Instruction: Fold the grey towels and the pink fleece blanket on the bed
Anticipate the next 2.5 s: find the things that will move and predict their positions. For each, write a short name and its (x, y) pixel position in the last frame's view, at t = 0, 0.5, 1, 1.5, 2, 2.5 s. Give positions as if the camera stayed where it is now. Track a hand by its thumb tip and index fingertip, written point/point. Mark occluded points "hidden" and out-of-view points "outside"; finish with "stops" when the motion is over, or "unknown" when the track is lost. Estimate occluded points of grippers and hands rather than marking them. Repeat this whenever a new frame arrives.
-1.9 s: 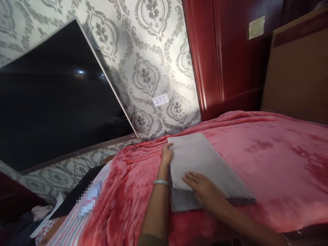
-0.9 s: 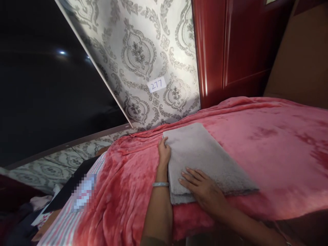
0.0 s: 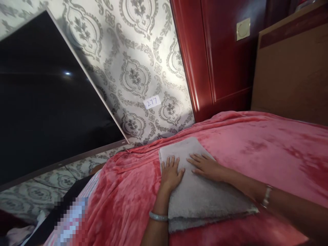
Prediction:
left hand: (186, 171)/(181, 160) (185, 170)/(181, 160) (185, 172)/(179, 161) (186, 198)/(181, 177) (174, 239)/(177, 203) (160, 232)/(178, 205)
right hand: (192, 172)/(186, 161) (187, 149)/(187, 142) (188, 173)/(183, 161) (221, 215)/(206, 195) unknown

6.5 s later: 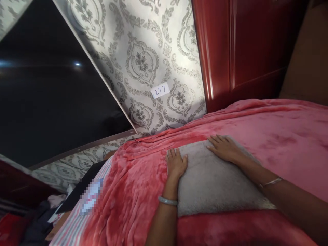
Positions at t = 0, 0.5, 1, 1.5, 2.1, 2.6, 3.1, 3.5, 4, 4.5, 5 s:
left hand: (186, 155)/(179, 148) (186, 155)/(180, 147) (203, 151)/(198, 144) (196, 152)/(191, 146) (191, 166)/(186, 156) (183, 182)/(177, 166) (191, 154)/(184, 147) (180, 151)/(174, 148) (172, 151)/(171, 151) (169, 149)/(170, 153) (181, 152)/(175, 145)
right hand: (207, 146)/(208, 138) (218, 148)/(214, 140) (225, 148)/(218, 140) (226, 150)/(218, 142) (223, 156)/(218, 147) (220, 174)/(215, 159) (209, 147)/(207, 138) (209, 150)/(207, 141) stops

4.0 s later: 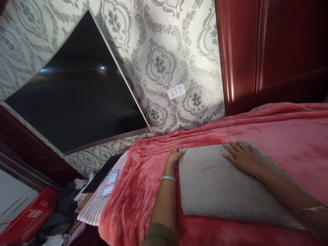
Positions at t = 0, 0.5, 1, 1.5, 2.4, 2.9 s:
left hand: (185, 151)/(184, 151) (182, 149)/(183, 153) (194, 153)/(188, 146) (196, 164)/(191, 154) (192, 189)/(189, 173) (260, 202)/(242, 176)
right hand: (225, 154)/(224, 145) (226, 155)/(225, 146) (225, 153)/(224, 145) (225, 152)/(224, 145) (241, 173)/(232, 159) (260, 177)/(245, 163)

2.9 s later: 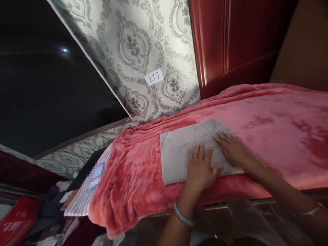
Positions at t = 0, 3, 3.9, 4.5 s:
grey plush towel: (201, 150) (198, 152) (201, 153) (208, 154)
left hand: (219, 164)/(208, 148) (163, 145)/(157, 141) (165, 144)/(156, 138) unknown
right hand: (221, 147)/(212, 138) (224, 132)/(218, 131) (220, 133)/(217, 132) (232, 158)/(234, 152)

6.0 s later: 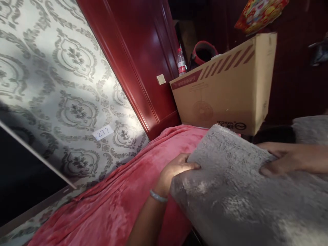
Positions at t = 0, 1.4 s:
grey plush towel: (246, 195) (164, 192)
left hand: (201, 167)/(201, 163) (141, 187)/(143, 187)

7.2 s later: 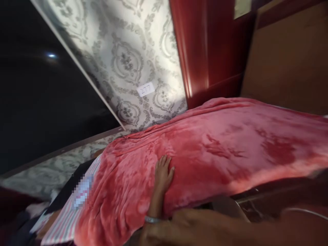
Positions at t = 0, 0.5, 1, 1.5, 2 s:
pink fleece blanket: (195, 157) (184, 157) (182, 156) (181, 157) (184, 158)

